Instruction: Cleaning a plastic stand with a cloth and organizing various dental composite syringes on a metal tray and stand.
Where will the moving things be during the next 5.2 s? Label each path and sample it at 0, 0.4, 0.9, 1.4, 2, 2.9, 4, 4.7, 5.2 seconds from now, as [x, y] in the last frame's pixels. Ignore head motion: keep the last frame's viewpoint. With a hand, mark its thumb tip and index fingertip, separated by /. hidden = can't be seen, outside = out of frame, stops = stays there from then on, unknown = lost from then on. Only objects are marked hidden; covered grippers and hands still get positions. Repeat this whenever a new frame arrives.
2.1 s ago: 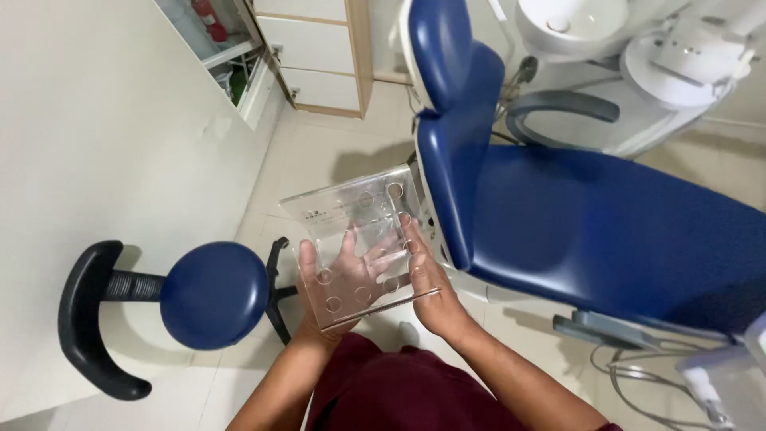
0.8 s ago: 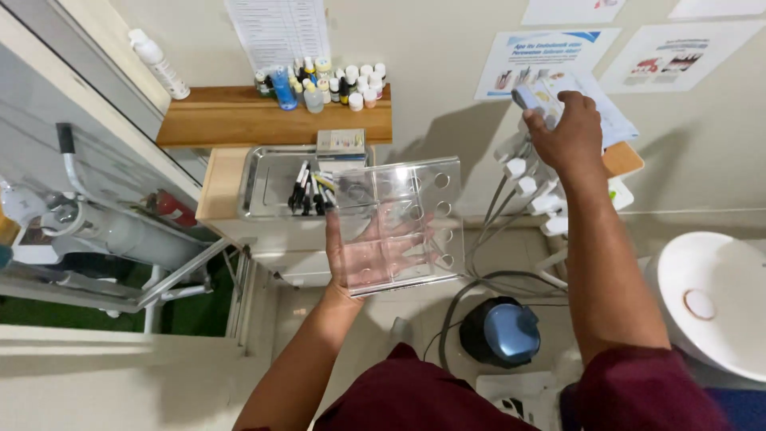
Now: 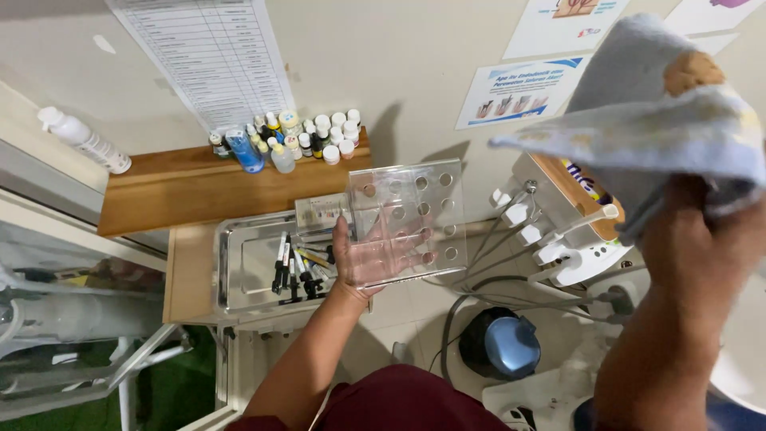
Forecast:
clear acrylic syringe stand: [407, 224] [394, 243] [384, 212] [407, 266] [418, 290] [427, 252] [428, 289] [429, 285] [437, 287]
light blue embroidered cloth: [652, 126] [448, 237] [522, 281] [488, 270] [505, 271] [426, 309] [486, 312] [460, 313] [499, 315]
left hand: [337, 218]/[396, 197] [353, 226]/[405, 205] [301, 213]/[374, 187] [335, 246]/[378, 209] [381, 253]/[437, 234] [369, 232]/[465, 205] [422, 228]/[416, 256] [425, 224]/[425, 241] [432, 228]/[427, 242]
right hand: [683, 173]/[691, 143] [419, 290]/[474, 213] [506, 298]/[540, 278] [486, 296]/[500, 259] [500, 298]/[509, 256] [418, 332]/[411, 316] [510, 303]/[485, 274] [479, 297]/[449, 290] [492, 282]/[470, 261]

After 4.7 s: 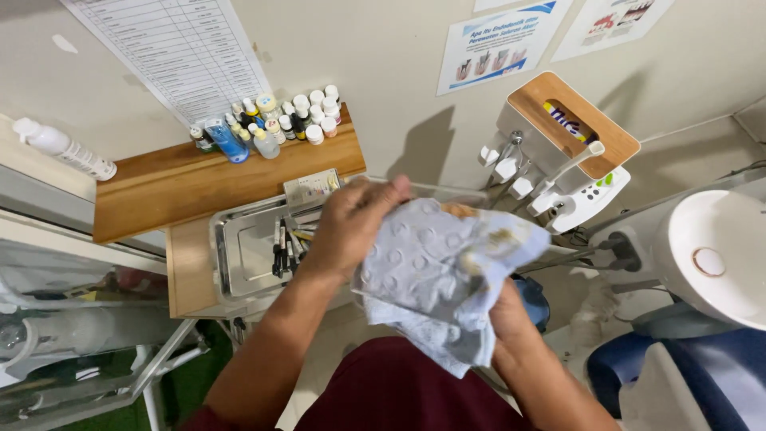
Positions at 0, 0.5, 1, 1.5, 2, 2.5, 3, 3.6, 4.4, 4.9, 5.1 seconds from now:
clear acrylic syringe stand: [413, 249] [421, 250] [425, 255] [442, 252] [420, 186] [444, 248] [410, 212] [425, 193] [432, 179] [416, 161] [406, 191]
light blue embroidered cloth: [449, 278] [488, 276] [456, 275] [592, 269] [472, 305] [506, 212] [470, 226] [496, 195] [492, 212] [519, 216] [646, 204]
left hand: [398, 183]/[402, 203] [406, 187]/[405, 204] [443, 198]/[437, 199] [439, 276]/[427, 254] [431, 311]/[428, 271] [438, 367]/[442, 329] [353, 156]/[369, 173] [359, 179]/[409, 162] [346, 187]/[395, 166] [320, 187]/[383, 156] [342, 201]/[353, 154]
right hand: [466, 259]/[437, 256] [478, 243]/[456, 225] [496, 225]/[457, 212] [483, 279]/[477, 255] [459, 305]/[457, 279] [488, 236]/[482, 204] [497, 206]/[464, 197] [473, 203]/[481, 187] [466, 238]/[472, 216] [543, 192]/[520, 178] [668, 208]/[665, 181]

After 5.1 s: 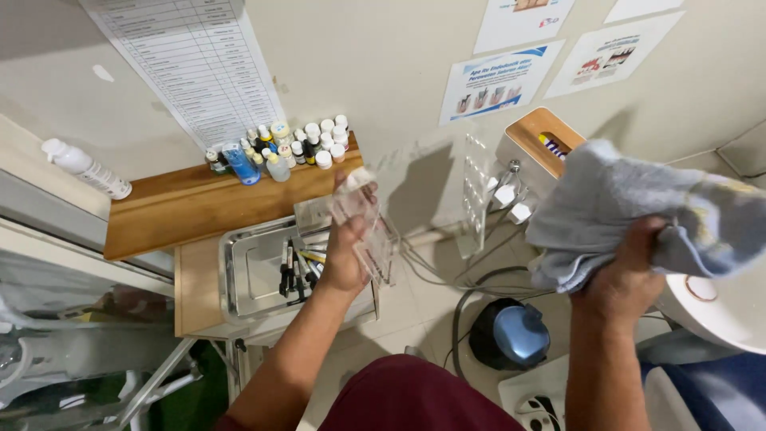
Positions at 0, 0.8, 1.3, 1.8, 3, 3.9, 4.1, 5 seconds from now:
clear acrylic syringe stand: [407, 210] [425, 157] [411, 184] [441, 137] [439, 336] [308, 303] [305, 291] [303, 248]
light blue embroidered cloth: [634, 215] [430, 249] [516, 250] [429, 252] [456, 247] [634, 79] [541, 167] [565, 150]
left hand: [346, 221]/[354, 176] [452, 269]/[370, 168] [427, 232]/[323, 131] [344, 184]/[398, 162] [351, 279]/[417, 262] [274, 288]/[345, 245] [277, 289]/[338, 250] [249, 269]/[314, 234]
right hand: [655, 219]/[651, 193] [424, 309]/[401, 250] [494, 261]/[497, 215] [435, 278]/[431, 274] [488, 245]/[483, 238] [618, 79]/[640, 44] [541, 153]/[543, 122] [419, 228]/[407, 217]

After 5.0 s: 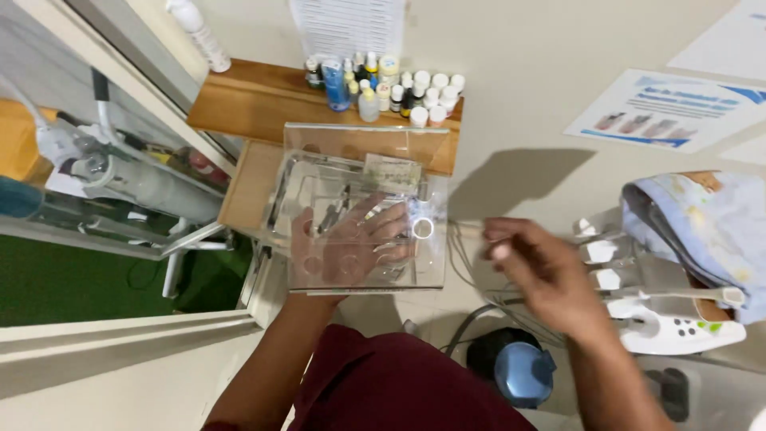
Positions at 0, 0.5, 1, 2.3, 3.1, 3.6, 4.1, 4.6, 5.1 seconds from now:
clear acrylic syringe stand: [365, 210] [290, 111] [255, 97] [240, 76] [241, 73] [238, 72] [246, 76] [250, 79] [235, 84]
left hand: [303, 207]/[381, 198] [232, 130]/[259, 128] [248, 143]/[249, 125] [230, 117]/[227, 97] [231, 115]/[227, 93] [233, 117]/[225, 91] [238, 117]/[229, 96] [238, 119]/[237, 106] [230, 128]/[218, 110]
right hand: [498, 251]/[489, 230] [316, 170]/[322, 149] [306, 149]/[303, 114] [286, 122]/[292, 112] [280, 117]/[285, 108] [279, 117]/[284, 111] [281, 118]/[287, 108] [289, 119]/[298, 110] [275, 109]/[293, 105]

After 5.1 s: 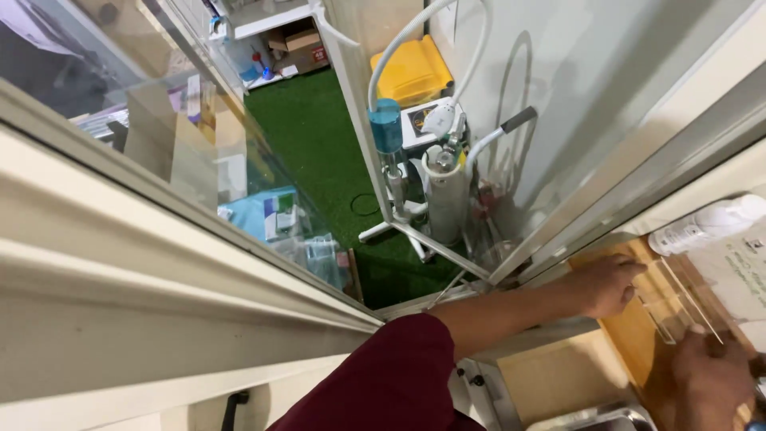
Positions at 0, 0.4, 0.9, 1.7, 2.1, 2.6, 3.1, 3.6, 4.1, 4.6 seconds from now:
clear acrylic syringe stand: [706, 285] [720, 317] stops
left hand: [632, 290]/[644, 266] [632, 303]/[627, 264] outside outside outside outside outside/[588, 401] outside/[574, 406] outside outside
right hand: [695, 330]/[711, 341] [696, 352]/[712, 342] outside outside outside outside outside outside outside outside

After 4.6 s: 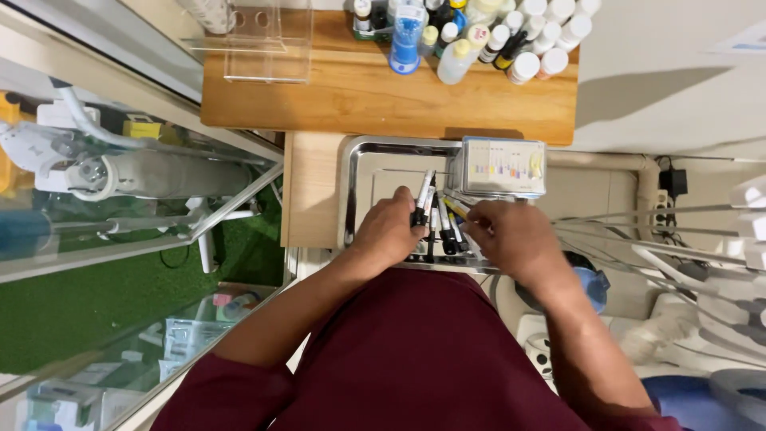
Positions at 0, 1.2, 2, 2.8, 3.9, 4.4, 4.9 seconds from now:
white composite syringe with black plunger: [423, 201] [418, 201] [484, 190] [479, 171] [468, 170] stops
left hand: [426, 231]/[408, 207] [390, 210]/[406, 192] [451, 212]/[472, 177] [415, 177]/[416, 153] [399, 169]/[407, 147] stops
right hand: [465, 225]/[472, 217] [454, 196]/[457, 176] [454, 219]/[465, 215] [534, 172]/[542, 152] [531, 168]/[525, 166] [525, 174]/[533, 155] [520, 176]/[528, 148]

